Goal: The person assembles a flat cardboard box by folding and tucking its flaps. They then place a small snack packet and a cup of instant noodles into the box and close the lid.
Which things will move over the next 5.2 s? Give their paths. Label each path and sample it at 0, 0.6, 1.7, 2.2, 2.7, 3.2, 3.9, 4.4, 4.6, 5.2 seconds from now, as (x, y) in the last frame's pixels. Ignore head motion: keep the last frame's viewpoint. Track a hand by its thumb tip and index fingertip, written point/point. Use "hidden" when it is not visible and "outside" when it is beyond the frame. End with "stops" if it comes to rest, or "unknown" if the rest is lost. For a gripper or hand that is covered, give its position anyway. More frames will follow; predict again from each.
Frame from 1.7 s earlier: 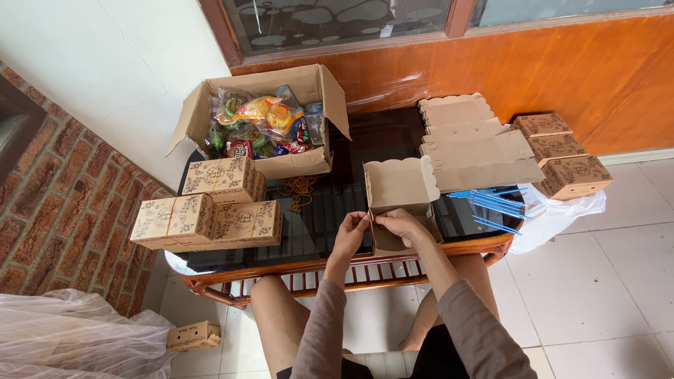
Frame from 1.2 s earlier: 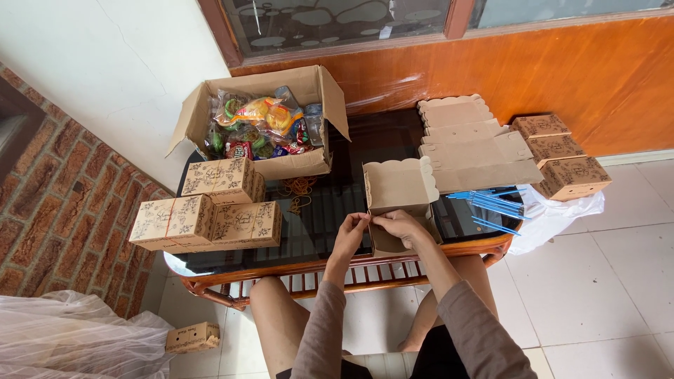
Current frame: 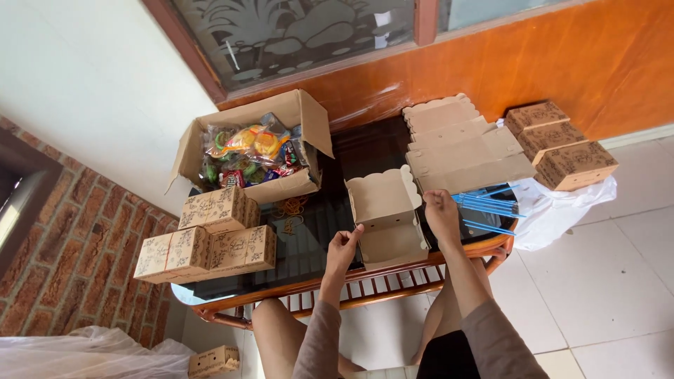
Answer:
left hand: (362, 228)/(355, 240) (368, 233)/(364, 239) (413, 187)/(417, 189) (412, 190)/(416, 194) (415, 194)/(411, 202) (407, 171)/(409, 175) (411, 169)/(405, 167) (406, 169)/(411, 167) (406, 171)/(405, 172) (400, 177)/(408, 165)
right hand: (426, 195)/(424, 193) (420, 193)/(415, 193) (410, 201)/(409, 202) (415, 207)/(413, 204) (416, 204)/(415, 212) (415, 207)/(414, 206) (413, 207)/(412, 207) (415, 203)/(412, 200) (415, 201)/(412, 199) (408, 195)/(408, 192)

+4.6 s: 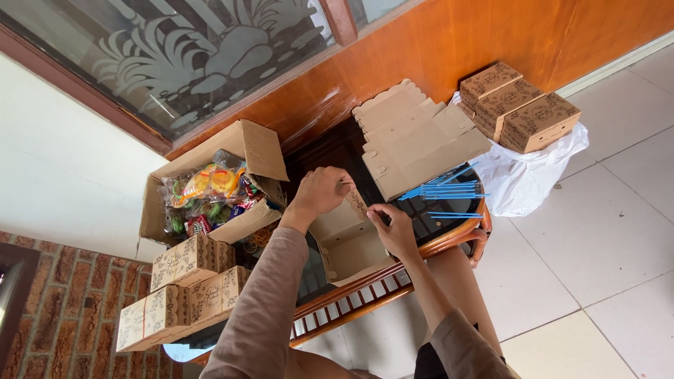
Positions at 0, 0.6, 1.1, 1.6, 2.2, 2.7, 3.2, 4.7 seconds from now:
brown cardboard snack box with scalloped lid: (345, 231) (342, 234) (343, 239) (342, 235) (343, 235) (332, 241) (341, 235) (332, 252)
left hand: (349, 186)/(349, 187) (345, 193)/(350, 179) (346, 195)/(342, 175) (344, 191)/(338, 178) (297, 193)/(300, 184) (290, 219)/(300, 211) (296, 214)/(304, 210) (296, 219)/(296, 214)
right hand: (368, 212)/(367, 210) (359, 208)/(359, 205) (345, 187)/(344, 187) (365, 216)/(364, 213) (367, 221)/(367, 217) (333, 213)/(337, 187) (294, 207)/(306, 179) (302, 222)/(306, 222)

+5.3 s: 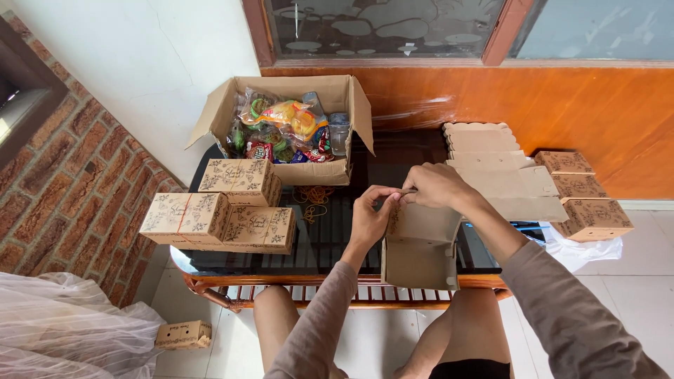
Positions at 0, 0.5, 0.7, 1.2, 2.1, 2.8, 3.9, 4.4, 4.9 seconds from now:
left hand: (399, 194)/(399, 192) (388, 226)/(388, 223) (391, 213)/(391, 211) (406, 199)/(400, 192) (393, 205)/(408, 205) (404, 205)/(405, 203) (408, 205)/(407, 203) (389, 218)/(397, 205) (390, 203)/(391, 213)
right hand: (404, 199)/(403, 200) (404, 198)/(406, 205) (404, 199)/(409, 207) (417, 207)/(412, 192) (482, 214)/(468, 204) (464, 214)/(463, 212) (466, 215)/(462, 213) (467, 221)/(462, 203) (468, 208)/(465, 213)

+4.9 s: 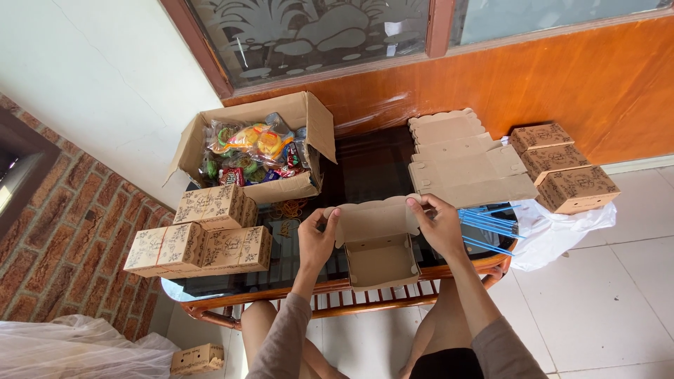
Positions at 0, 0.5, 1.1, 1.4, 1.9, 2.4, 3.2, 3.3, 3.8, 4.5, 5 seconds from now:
left hand: (334, 209)/(338, 218) (339, 214)/(341, 211) (337, 215)/(334, 197) (334, 216)/(335, 201) (339, 216)/(339, 206) (345, 223)/(340, 208) (414, 213)/(411, 216) (415, 216)/(412, 218) (406, 220)/(406, 223) stops
right hand: (410, 202)/(409, 207) (405, 209)/(402, 203) (406, 205)/(402, 192) (405, 206)/(400, 193) (401, 210)/(400, 197) (404, 212)/(403, 196) (412, 225)/(410, 215) (416, 228)/(409, 217) (418, 216)/(408, 218) (411, 220)/(407, 219) (409, 224)/(405, 221)

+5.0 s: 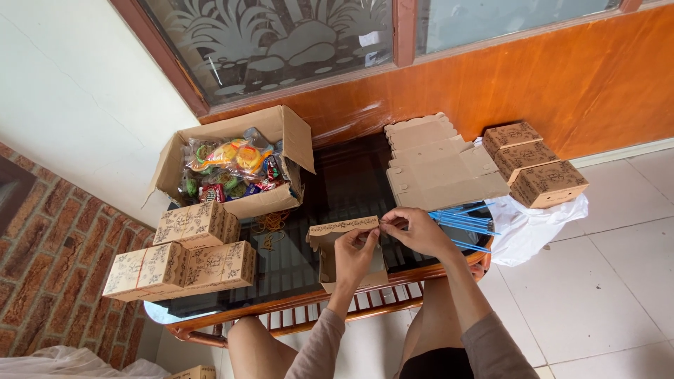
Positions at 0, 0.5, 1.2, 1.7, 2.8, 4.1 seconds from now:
left hand: (380, 229)/(381, 229) (379, 230)/(381, 231) (380, 229)/(380, 230) (375, 228)/(376, 234) (372, 226)/(377, 228) (311, 243)/(300, 231)

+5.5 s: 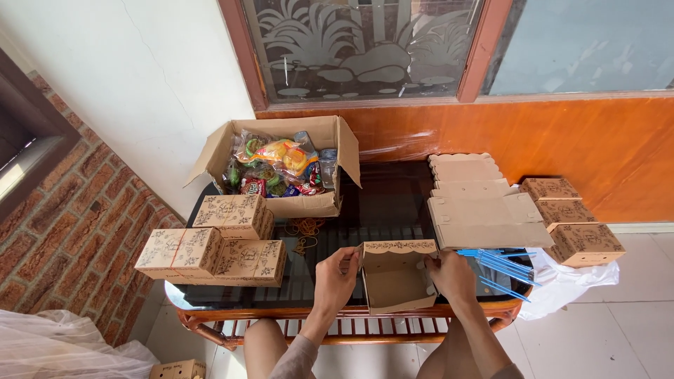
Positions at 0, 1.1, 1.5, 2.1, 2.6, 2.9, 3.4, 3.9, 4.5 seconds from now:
brown cardboard snack box with scalloped lid: (399, 275) (409, 265) (411, 265) (415, 272) (414, 273) (412, 268) stops
left hand: (357, 256)/(361, 251) (368, 260)/(371, 249) (373, 261)/(375, 249) (372, 259)/(376, 250) (375, 261)/(378, 257) (366, 258)/(371, 260) (368, 258)/(370, 262) (370, 260)/(371, 262) (368, 261)/(365, 251)
right hand: (426, 258)/(432, 259) (377, 263)/(386, 254) (375, 259)/(376, 254) (369, 263)/(373, 261) (375, 266)/(379, 259) (378, 265)/(378, 260) stops

